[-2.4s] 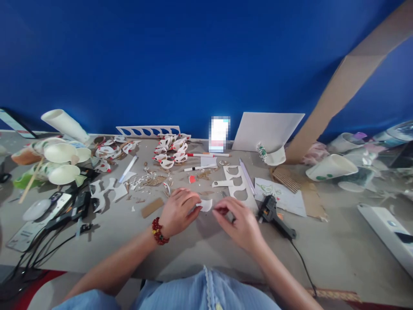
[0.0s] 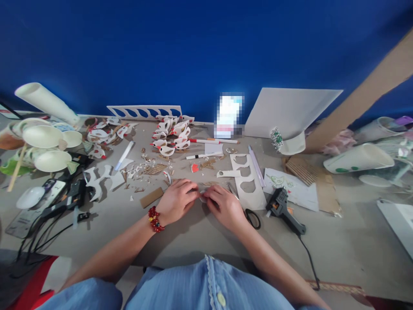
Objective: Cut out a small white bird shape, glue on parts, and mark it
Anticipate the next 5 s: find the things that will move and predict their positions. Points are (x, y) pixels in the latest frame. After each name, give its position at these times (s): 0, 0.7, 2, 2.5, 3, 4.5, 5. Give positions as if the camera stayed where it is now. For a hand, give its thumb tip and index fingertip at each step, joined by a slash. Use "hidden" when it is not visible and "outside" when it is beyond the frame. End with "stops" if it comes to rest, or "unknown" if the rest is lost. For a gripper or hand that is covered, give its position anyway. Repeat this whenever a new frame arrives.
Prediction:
black hot glue gun: (282, 207) (282, 207) (282, 207) (282, 207) (282, 207) (282, 208) (318, 209)
small white bird cutout: (202, 198) (202, 197) (213, 194) (209, 194) (209, 203) (204, 207) (204, 207)
left hand: (194, 198)/(201, 198) (196, 197)/(202, 198) (207, 202)/(213, 186) (204, 205)/(198, 177) (208, 213)/(210, 197) (194, 195)/(199, 196) (197, 201)/(204, 201)
right hand: (210, 199)/(203, 200) (211, 200)/(203, 201) (236, 187)/(231, 186) (213, 196)/(207, 195) (213, 201)/(213, 204) (286, 220)/(287, 208) (307, 219)/(291, 210)

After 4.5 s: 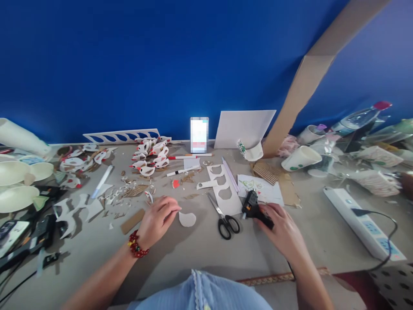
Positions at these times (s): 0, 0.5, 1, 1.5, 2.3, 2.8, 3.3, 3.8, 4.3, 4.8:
black hot glue gun: (254, 208) (272, 203) (208, 216) (206, 216) (205, 226) (208, 230) (241, 201) (257, 204) stops
tiny white foam piece: (179, 208) (181, 210) (179, 210) (178, 212) (178, 212) (179, 213) (180, 213) (180, 213) (182, 217) (185, 218)
left hand: (174, 210)/(179, 210) (177, 214)/(182, 213) (175, 215)/(179, 214) (176, 216)/(178, 217) (176, 215)/(177, 217) (176, 215)/(178, 216) (177, 217)/(178, 217) (177, 216)/(176, 214) (179, 220)/(175, 215) (181, 219)/(177, 215)
right hand: (258, 218)/(258, 208) (267, 213)/(257, 208) (205, 226)/(202, 232) (203, 226)/(200, 231) (207, 235)/(203, 225) (208, 239)/(204, 228) (236, 210)/(240, 201) (259, 211)/(263, 200) (193, 220)/(185, 224) (192, 219)/(188, 222)

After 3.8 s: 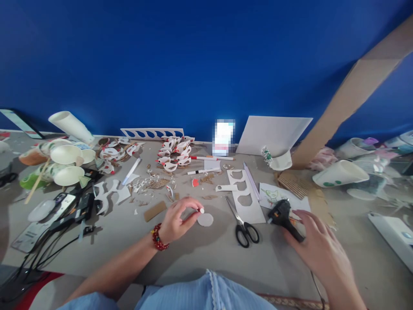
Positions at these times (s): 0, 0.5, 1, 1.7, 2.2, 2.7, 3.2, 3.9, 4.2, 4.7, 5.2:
small white bird cutout: (205, 220) (205, 220) (205, 220) (209, 219) (208, 219) (209, 218) (209, 219) (205, 218) (204, 216) (202, 215) (200, 212)
left hand: (198, 213)/(199, 210) (201, 216)/(197, 211) (202, 217)/(199, 211) (208, 223)/(214, 207) (208, 222)/(214, 209) (208, 221)/(214, 208) (208, 221)/(214, 208) (207, 221)/(211, 206) (198, 209)/(201, 201) (200, 208)/(201, 200) (152, 171)/(143, 161)
right hand: (284, 224)/(290, 213) (215, 219)/(207, 221) (213, 218)/(210, 220) (216, 220)/(216, 222) (216, 221)/(216, 222) (215, 219)/(216, 222) (213, 219)/(215, 220) (215, 220)/(214, 220) (215, 219)/(214, 219) (212, 215)/(209, 211) (211, 215)/(207, 212)

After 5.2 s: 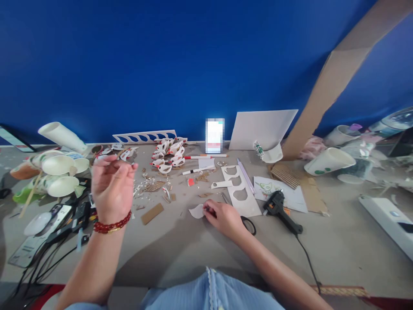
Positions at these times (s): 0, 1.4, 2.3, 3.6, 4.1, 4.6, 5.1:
left hand: (144, 174)/(135, 164) (201, 206)/(199, 208) (190, 198)/(190, 205) (191, 202)/(193, 204) (194, 204)/(197, 204) (194, 203)/(201, 200) (194, 217)/(205, 204)
right hand: (208, 213)/(205, 210) (227, 197)/(225, 196) (209, 193)/(207, 196) (201, 201)/(198, 203) (201, 204)/(196, 202) (214, 209)/(206, 209) (217, 202)/(212, 200)

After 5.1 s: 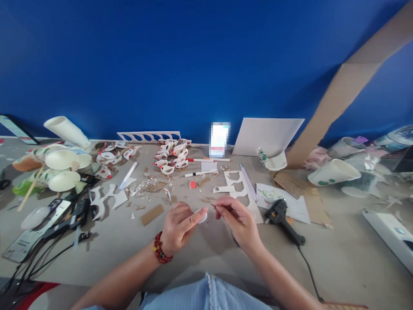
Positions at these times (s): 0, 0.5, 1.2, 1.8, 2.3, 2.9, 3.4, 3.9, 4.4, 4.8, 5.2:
left hand: (196, 221)/(207, 208) (198, 221)/(209, 209) (199, 221)/(211, 210) (198, 222)/(210, 211) (201, 214)/(200, 218) (203, 213)/(201, 219) (202, 214)/(201, 219) (201, 215)/(204, 217) (202, 216)/(205, 211) (198, 218)/(205, 216) (181, 231)/(185, 237)
right hand: (220, 207)/(214, 205) (216, 207)/(213, 207) (213, 207)/(211, 206) (216, 208)/(212, 204) (208, 217)/(203, 215) (216, 223)/(208, 224) (208, 217)/(206, 219) (220, 202)/(221, 207) (208, 212)/(205, 217) (205, 217)/(203, 221) (197, 238)/(195, 238)

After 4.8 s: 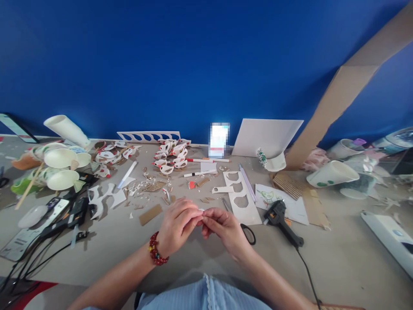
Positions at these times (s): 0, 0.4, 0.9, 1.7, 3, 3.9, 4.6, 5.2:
left hand: (197, 217)/(203, 216) (180, 230)/(184, 237) (122, 264)/(116, 269) (194, 206)/(201, 204) (200, 219)/(204, 202) (201, 224)/(204, 208) (201, 199)/(202, 203) (211, 214)/(211, 213)
right hand: (204, 217)/(202, 221) (195, 238)/(194, 237) (216, 219)/(226, 226) (226, 212)/(219, 206) (214, 217)/(210, 207) (229, 201)/(224, 199) (241, 207)/(236, 206) (224, 217)/(218, 219)

